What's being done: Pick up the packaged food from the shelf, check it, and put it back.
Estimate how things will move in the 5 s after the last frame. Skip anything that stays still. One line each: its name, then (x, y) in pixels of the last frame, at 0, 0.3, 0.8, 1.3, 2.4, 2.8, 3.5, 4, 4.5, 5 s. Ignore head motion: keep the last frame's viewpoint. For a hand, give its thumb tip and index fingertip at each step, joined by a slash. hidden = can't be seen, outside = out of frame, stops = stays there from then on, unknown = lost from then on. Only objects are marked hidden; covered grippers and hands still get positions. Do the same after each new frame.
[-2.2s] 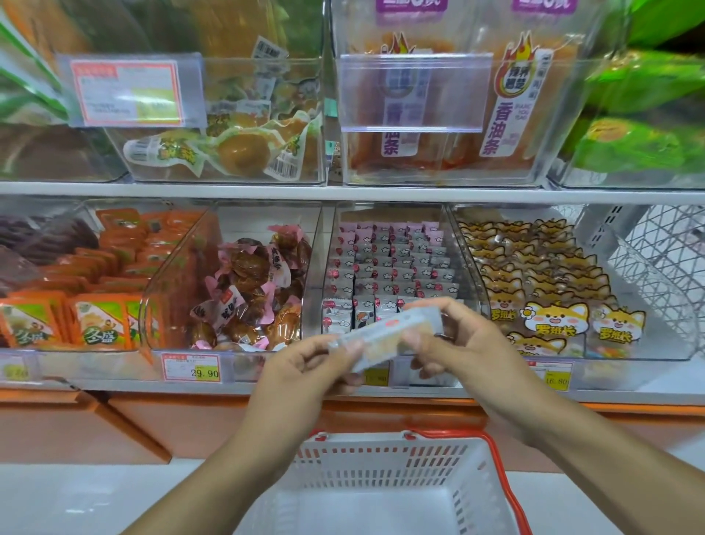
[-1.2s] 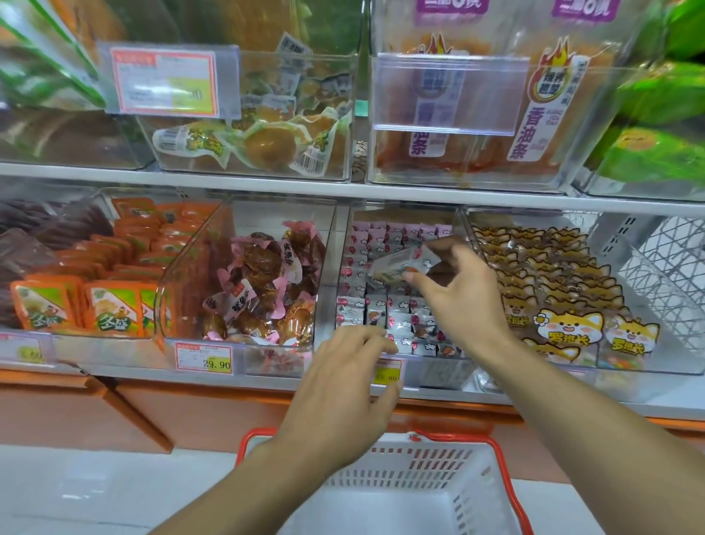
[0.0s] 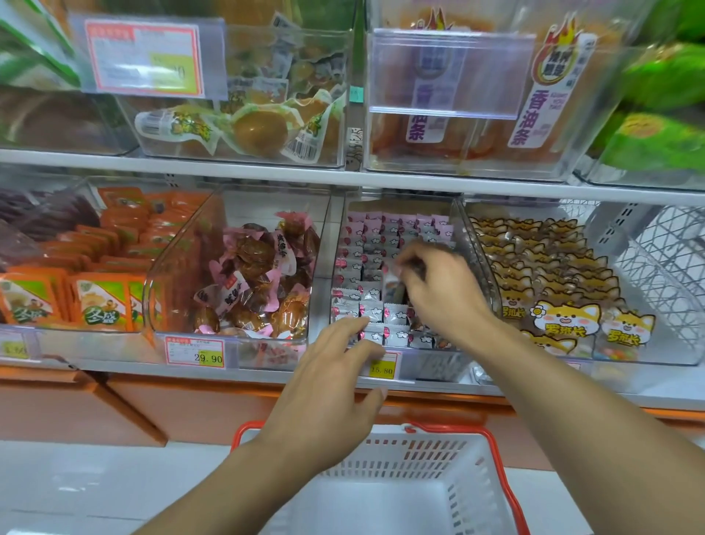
small silver snack packet: (392, 280) (410, 273) (394, 318) (393, 319) (401, 323) (434, 270) hidden hidden hidden hidden
small silver snack packet: hidden hidden hidden hidden hidden hidden hidden (415, 289) (414, 293) (395, 312)
left hand: (390, 385)/(392, 348) (373, 334)/(356, 295) (336, 321)/(348, 333) (335, 315)/(343, 308) (362, 319)/(369, 324) (373, 328)/(378, 322) (392, 364)/(391, 333) (397, 372)/(396, 332) (374, 320)/(362, 296) (354, 322)/(348, 332)
right hand: (398, 265)/(393, 268) (451, 244)/(449, 250) (449, 310)/(439, 308) (418, 327)/(423, 298) (416, 347)/(410, 302) (436, 271)/(460, 257) (397, 302)/(389, 285) (419, 282)/(417, 289) (459, 280)/(453, 283) (444, 305)/(439, 303)

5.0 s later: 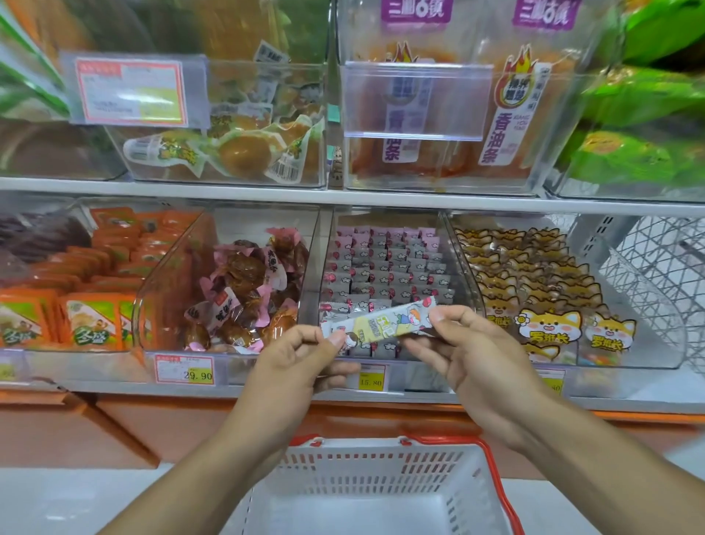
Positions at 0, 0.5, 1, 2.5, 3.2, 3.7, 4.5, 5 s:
small silver snack packet: (380, 324) (384, 334) (384, 336) (411, 292) hidden hidden hidden hidden
small silver snack packet: hidden hidden hidden hidden hidden (439, 254) (391, 329) (381, 340)
left hand: (339, 335)/(335, 345) (369, 359)/(341, 303) (356, 339)/(369, 349) (392, 404)/(388, 333) (389, 408)/(389, 342) (379, 368)/(377, 329) (362, 343)/(341, 317) (342, 329)/(356, 335)
right hand: (428, 316)/(423, 314) (397, 341)/(398, 314) (399, 362)/(394, 310) (410, 295)/(418, 284) (431, 294)/(415, 284) (480, 245)/(480, 246) (401, 339)/(407, 309) (393, 370)/(385, 312)

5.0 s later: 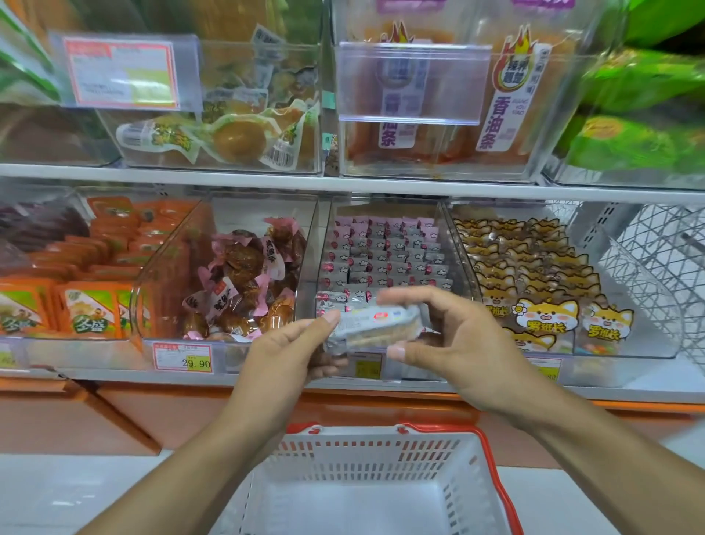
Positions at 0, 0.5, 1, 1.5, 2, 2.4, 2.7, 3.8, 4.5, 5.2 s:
small silver snack packet: (377, 328) (377, 327) (418, 275) (427, 291) hidden hidden hidden hidden hidden hidden
small silver snack packet: hidden hidden hidden hidden hidden (459, 273) (401, 308) (377, 322) (371, 327) (382, 324)
left hand: (338, 317)/(352, 323) (359, 345)/(347, 306) (353, 338)/(358, 320) (386, 381)/(387, 329) (381, 383)/(389, 348) (377, 379)/(389, 350) (361, 337)/(359, 314) (338, 319)/(333, 299) (355, 331)/(348, 311) (364, 341)/(351, 318)
right hand: (389, 357)/(381, 300) (399, 302)/(381, 326) (427, 283)/(448, 261) (427, 296)/(414, 285) (451, 296)/(444, 291) (487, 249)/(479, 245) (443, 281)/(436, 287) (396, 317)/(399, 299) (381, 340)/(385, 307) (399, 307)/(390, 312)

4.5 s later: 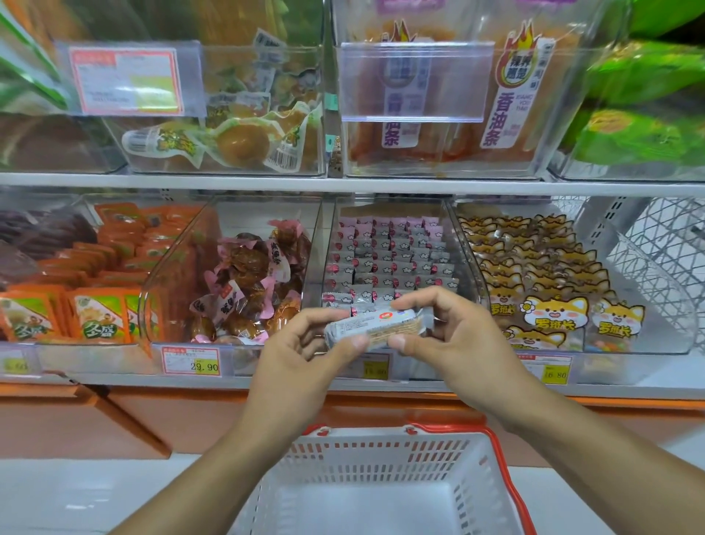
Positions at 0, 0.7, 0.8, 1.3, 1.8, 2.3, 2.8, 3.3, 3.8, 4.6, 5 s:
small silver snack packet: (378, 328) (389, 324) (386, 324) (467, 260) hidden hidden hidden hidden hidden hidden hidden
small silver snack packet: hidden hidden hidden hidden hidden hidden (415, 291) (378, 321) (381, 325) (382, 328) (377, 330)
left hand: (362, 332)/(354, 312) (371, 342)/(358, 319) (363, 346)/(353, 317) (382, 372)/(383, 340) (399, 387)/(403, 334) (392, 383)/(400, 359) (373, 333)/(357, 295) (327, 324)/(335, 316) (367, 354)/(348, 307) (351, 327)/(349, 316) (339, 315)/(360, 333)
right hand: (388, 340)/(391, 307) (405, 307)/(396, 312) (408, 301)/(394, 311) (463, 265)/(479, 250) (449, 293)/(442, 291) (469, 281)/(453, 274) (462, 263)/(459, 268) (417, 316)/(412, 312) (407, 311)/(406, 308) (402, 318)/(398, 303) (394, 335)/(388, 307)

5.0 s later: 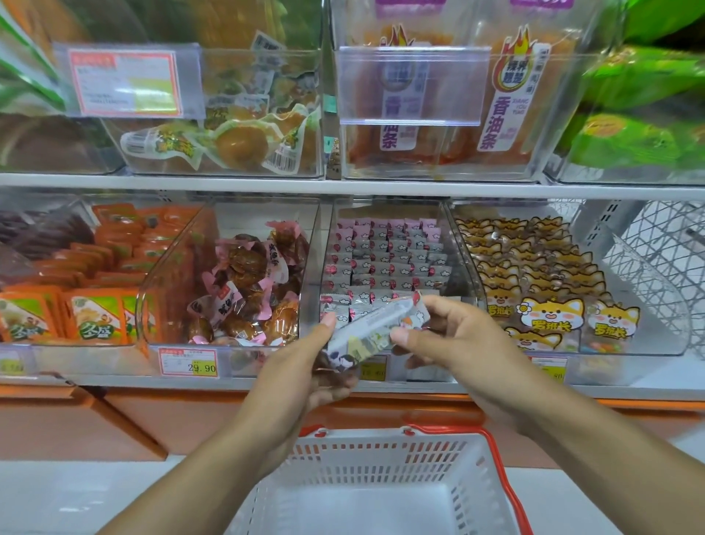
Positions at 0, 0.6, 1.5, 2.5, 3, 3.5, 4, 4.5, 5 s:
small silver snack packet: (374, 332) (431, 275) hidden hidden hidden hidden hidden hidden hidden
small silver snack packet: hidden hidden hidden (391, 326) (386, 327) (373, 335) (374, 332) (379, 329) (387, 324)
left hand: (337, 317)/(357, 334) (372, 348)/(362, 316) (402, 401)/(402, 349) (361, 343)/(352, 324) (341, 328)/(339, 321) (349, 340)/(350, 327) (360, 342)/(349, 316) (340, 322)/(355, 328) (345, 324)/(359, 326)
right hand: (392, 337)/(386, 308) (453, 269)/(450, 264) (443, 278)/(431, 274) (433, 307)/(424, 315) (384, 355)/(387, 288) (393, 355)/(391, 304) (401, 322)/(389, 318) (410, 308)/(401, 324) (405, 329)/(397, 306)

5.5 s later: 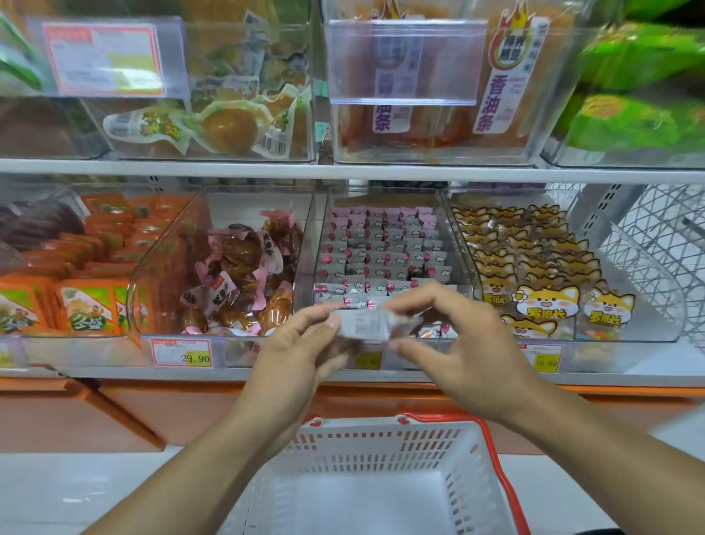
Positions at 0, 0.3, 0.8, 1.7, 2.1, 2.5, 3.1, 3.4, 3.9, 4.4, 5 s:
small silver snack packet: (372, 324) (433, 242) hidden hidden hidden hidden hidden hidden hidden hidden hidden
small silver snack packet: hidden hidden hidden (400, 263) (372, 306) (383, 316) (375, 329) (378, 320) (380, 316) (427, 260) (401, 267)
left hand: (335, 320)/(345, 308) (371, 348)/(370, 307) (384, 374)/(383, 319) (352, 322)/(338, 288) (322, 306)/(330, 302) (331, 312)/(335, 305) (340, 314)/(361, 326) (361, 336)/(353, 311) (360, 316)/(356, 322) (373, 358)/(371, 307) (390, 393)/(380, 316)
right hand: (386, 340)/(384, 314) (440, 251)/(445, 232) (434, 277)/(420, 274) (445, 242)/(437, 250) (419, 303)/(416, 299) (399, 321)/(396, 290) (390, 348)/(384, 301) (397, 317)/(389, 302) (401, 312)/(406, 299) (437, 262)/(456, 253) (400, 264)/(396, 255)

